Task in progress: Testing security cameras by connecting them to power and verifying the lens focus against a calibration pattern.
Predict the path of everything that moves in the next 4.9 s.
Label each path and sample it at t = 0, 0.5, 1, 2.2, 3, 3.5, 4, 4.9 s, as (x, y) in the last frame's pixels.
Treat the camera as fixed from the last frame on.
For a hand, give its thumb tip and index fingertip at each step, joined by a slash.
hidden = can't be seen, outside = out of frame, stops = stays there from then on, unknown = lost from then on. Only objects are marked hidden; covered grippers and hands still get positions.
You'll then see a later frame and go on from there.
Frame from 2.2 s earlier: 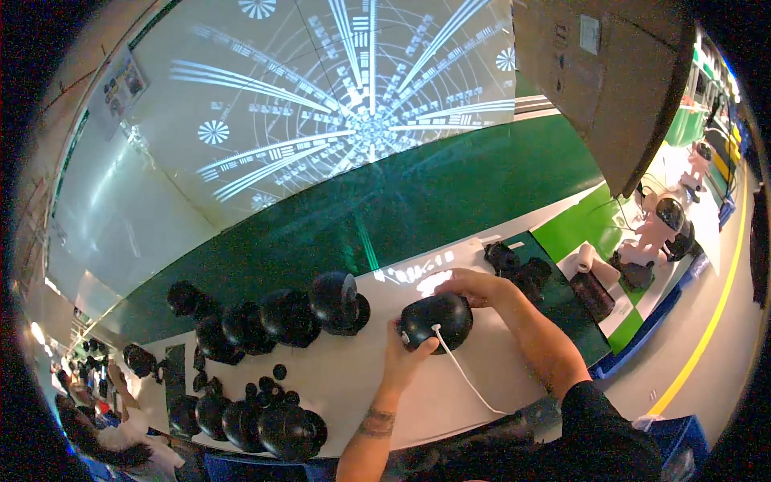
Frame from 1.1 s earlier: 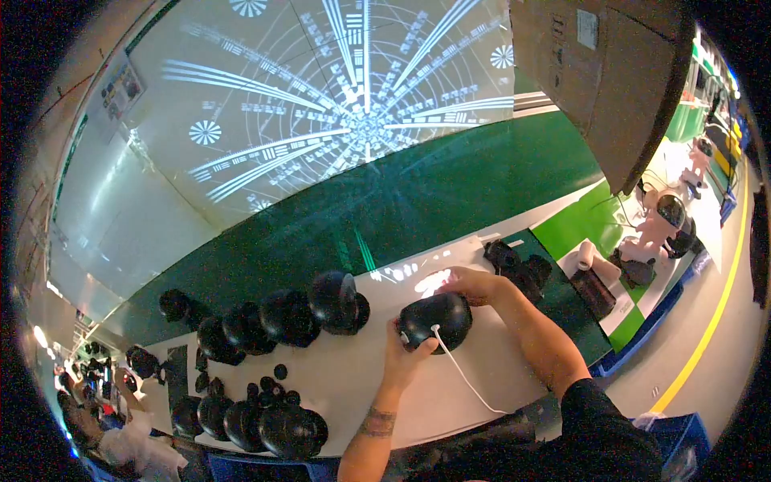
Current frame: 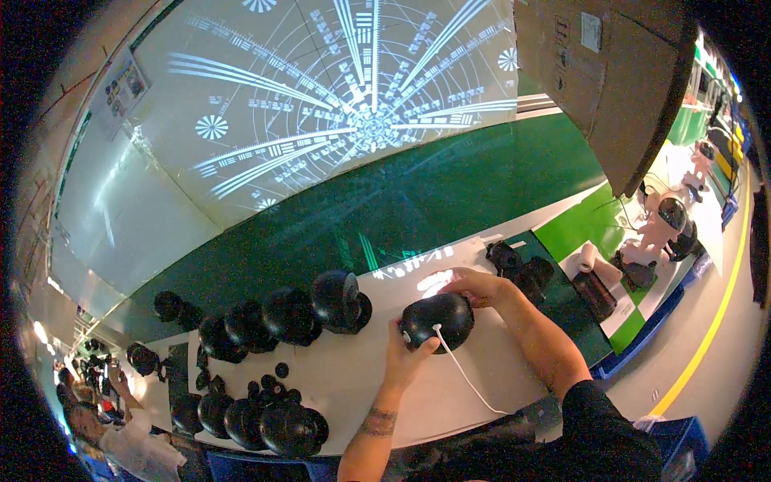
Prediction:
left hand: (436, 337)/(414, 316) (437, 338)/(414, 316) (435, 337)/(413, 316) (448, 333)/(420, 306) (451, 333)/(420, 301) (453, 332)/(418, 301) (448, 338)/(420, 306) (438, 339)/(414, 313)
right hand: (438, 292)/(421, 285) (439, 298)/(430, 288) (438, 292)/(423, 284) (467, 276)/(459, 274) (466, 280)/(455, 271) (461, 269)/(453, 273) (450, 280)/(440, 288) (442, 289)/(427, 284)

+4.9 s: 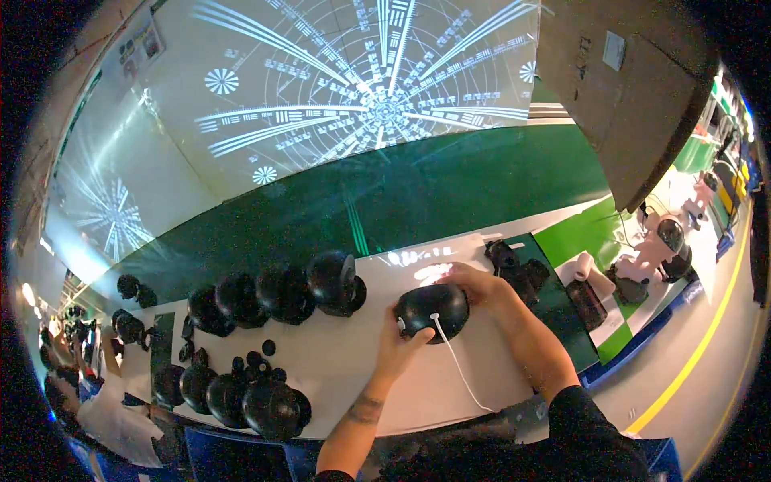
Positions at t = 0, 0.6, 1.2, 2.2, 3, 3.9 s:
black spherical projector with white cable: (432, 312) (430, 313) (425, 313) (427, 312) (430, 312) (448, 300)
right hand: (438, 281)/(423, 275) (434, 280)/(425, 274) (432, 281)/(419, 276) (433, 276)/(427, 283) (439, 277)/(428, 274) (464, 269)/(456, 260)

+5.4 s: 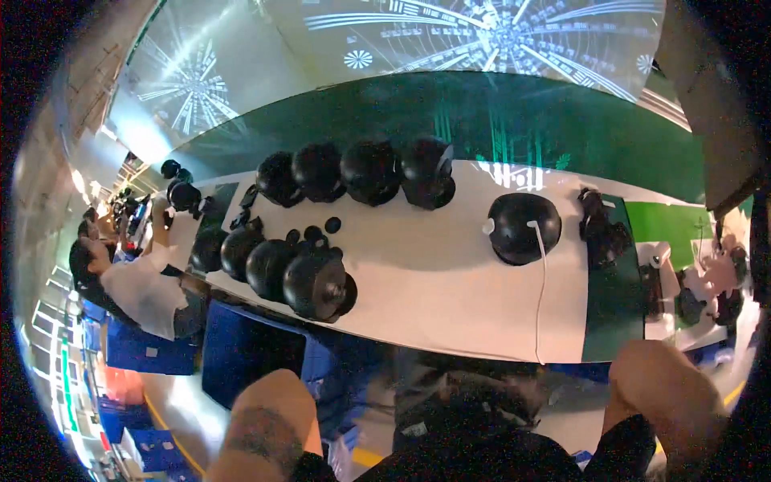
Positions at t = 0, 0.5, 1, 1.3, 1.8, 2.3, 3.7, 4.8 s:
right hand: (598, 331)/(574, 246) (594, 328)/(575, 249) (667, 220)/(646, 188) (573, 191)/(562, 187) (556, 211)/(537, 208) (557, 204)/(541, 213) (563, 206)/(542, 208) (576, 202)/(546, 204)

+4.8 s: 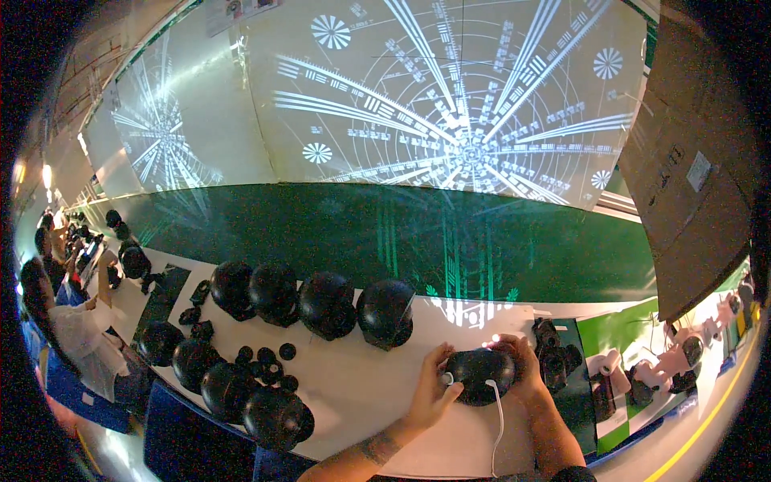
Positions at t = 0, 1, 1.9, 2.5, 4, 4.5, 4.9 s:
right hand: (527, 336)/(497, 337) (501, 346)/(491, 337) (485, 344)/(471, 337) (481, 343)/(465, 334) stops

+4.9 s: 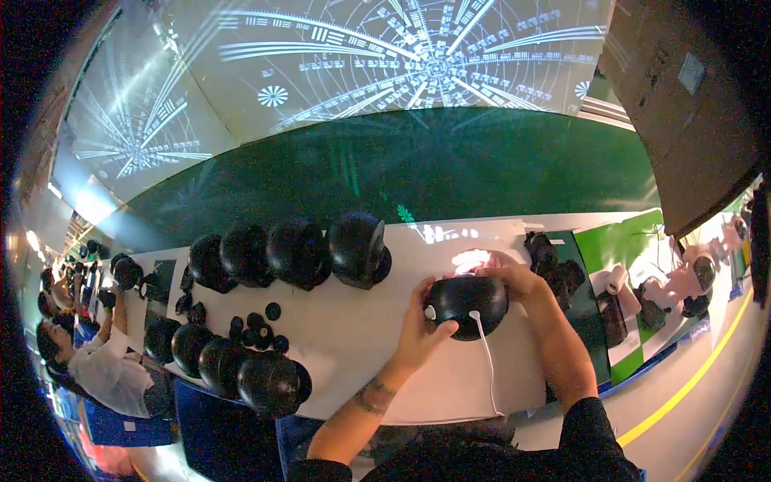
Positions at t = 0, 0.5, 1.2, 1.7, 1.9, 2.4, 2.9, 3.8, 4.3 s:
left hand: (458, 324)/(434, 278) (455, 324)/(431, 280) (452, 319)/(431, 281) (441, 313)/(424, 278) (440, 313)/(422, 278) (442, 313)/(421, 277) (438, 312)/(420, 279) (435, 316)/(416, 278) (458, 356)/(425, 292)
right hand: (474, 271)/(458, 260) (480, 270)/(455, 261) (477, 265)/(455, 260) (474, 264)/(453, 259) (473, 264)/(453, 260) (472, 266)/(453, 261) (475, 264)/(455, 257) (506, 298)/(500, 273) (497, 344)/(495, 277)

